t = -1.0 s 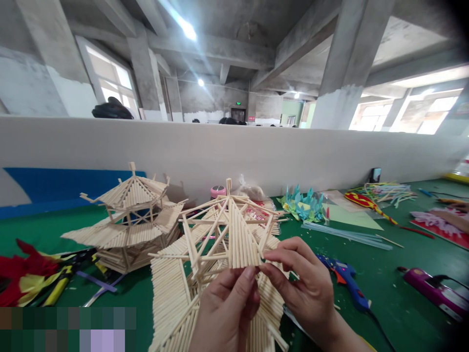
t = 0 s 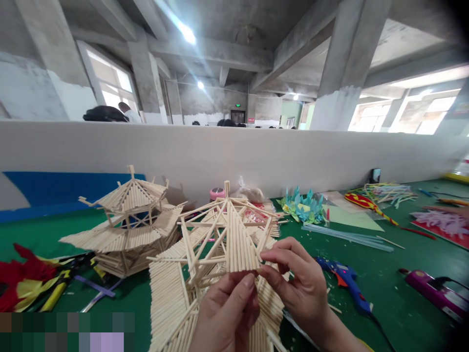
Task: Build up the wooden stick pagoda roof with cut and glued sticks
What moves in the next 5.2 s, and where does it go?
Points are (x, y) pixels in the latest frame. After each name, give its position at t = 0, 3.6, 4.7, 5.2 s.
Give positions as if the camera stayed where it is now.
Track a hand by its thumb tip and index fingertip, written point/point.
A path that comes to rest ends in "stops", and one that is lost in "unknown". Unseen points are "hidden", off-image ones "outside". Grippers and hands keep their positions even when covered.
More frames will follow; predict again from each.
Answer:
left hand: (261, 280)/(253, 277) (253, 269)/(248, 295) unknown

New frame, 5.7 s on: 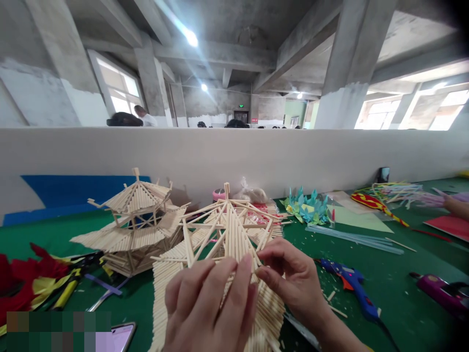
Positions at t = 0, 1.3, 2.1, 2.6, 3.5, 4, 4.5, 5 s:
left hand: (247, 289)/(260, 268) (238, 271)/(250, 251) (243, 271)/(252, 256) (243, 269)/(253, 257) (227, 276)/(219, 246) (225, 270)/(223, 253) (224, 271)/(223, 255) (225, 271)/(221, 241)
right hand: (258, 272)/(258, 260) (256, 275)/(258, 260) (254, 272)/(255, 261) (254, 271)/(256, 260) (251, 276)/(252, 259) (252, 275)/(251, 260) (250, 274)/(251, 258) (250, 278)/(251, 241)

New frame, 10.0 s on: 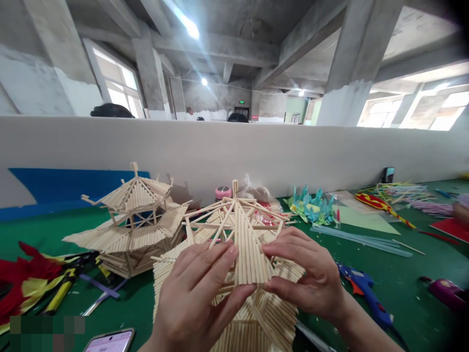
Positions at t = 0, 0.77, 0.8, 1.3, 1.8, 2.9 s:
unfinished wooden stick pagoda: (229, 276) (229, 276) (229, 276) (229, 276) (233, 285) (227, 283)
left hand: (241, 279)/(238, 251) (214, 310)/(204, 269) (208, 315)/(197, 275) outside/(125, 327) (144, 349)/(163, 313) outside
right hand: (266, 285)/(264, 253) (312, 289)/(309, 267) (318, 290)/(313, 272) (318, 327)/(313, 291) (305, 302)/(302, 274) (362, 332)/(359, 324)

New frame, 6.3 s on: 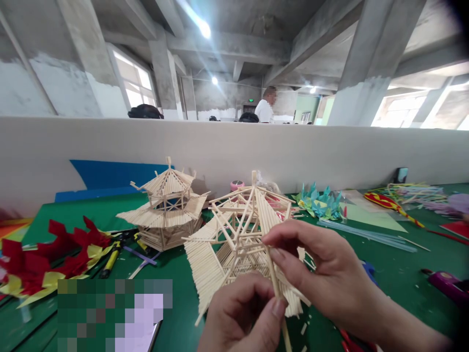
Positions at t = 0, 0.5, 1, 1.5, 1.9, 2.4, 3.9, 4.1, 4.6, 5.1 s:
long wooden stick: (277, 291) (268, 244) (268, 236) (270, 228) (259, 216) (256, 206) stops
left hand: (282, 301)/(281, 316) (282, 271)/(275, 286) (278, 265)/(274, 282) (261, 279)/(277, 262) (256, 272)/(268, 255) (247, 256)/(263, 233) (248, 245)/(260, 227) (247, 244)/(258, 227) (248, 244)/(257, 229) (249, 254)/(263, 237)
right hand: (276, 256)/(265, 249) (258, 204)/(250, 210) (261, 203)/(247, 197) (262, 204)/(254, 207) (267, 197)/(259, 196) (271, 200)/(258, 195) (264, 213)/(249, 215) (261, 214)/(249, 219) (257, 219)/(257, 220) (261, 217)/(249, 219)

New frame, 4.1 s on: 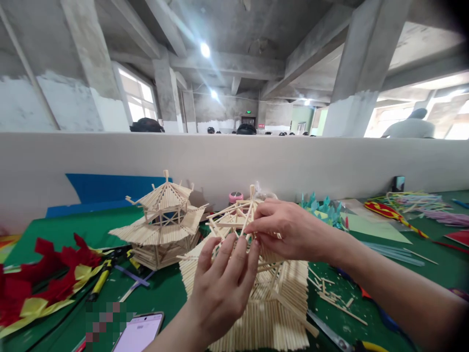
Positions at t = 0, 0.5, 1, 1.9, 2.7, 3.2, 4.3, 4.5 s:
left hand: (246, 267)/(257, 247) (246, 267)/(256, 250) (248, 279)/(262, 258) (248, 281)/(261, 258) (248, 287)/(261, 269) (253, 282)/(265, 263) (248, 285)/(263, 265) (246, 286)/(263, 264)
right hand: (260, 233)/(247, 238) (255, 238)/(256, 239) (260, 236)/(247, 237) (273, 220)/(262, 214) (269, 219)/(258, 213) (270, 221)/(259, 215) (263, 214)/(251, 206) (263, 215)/(250, 206)

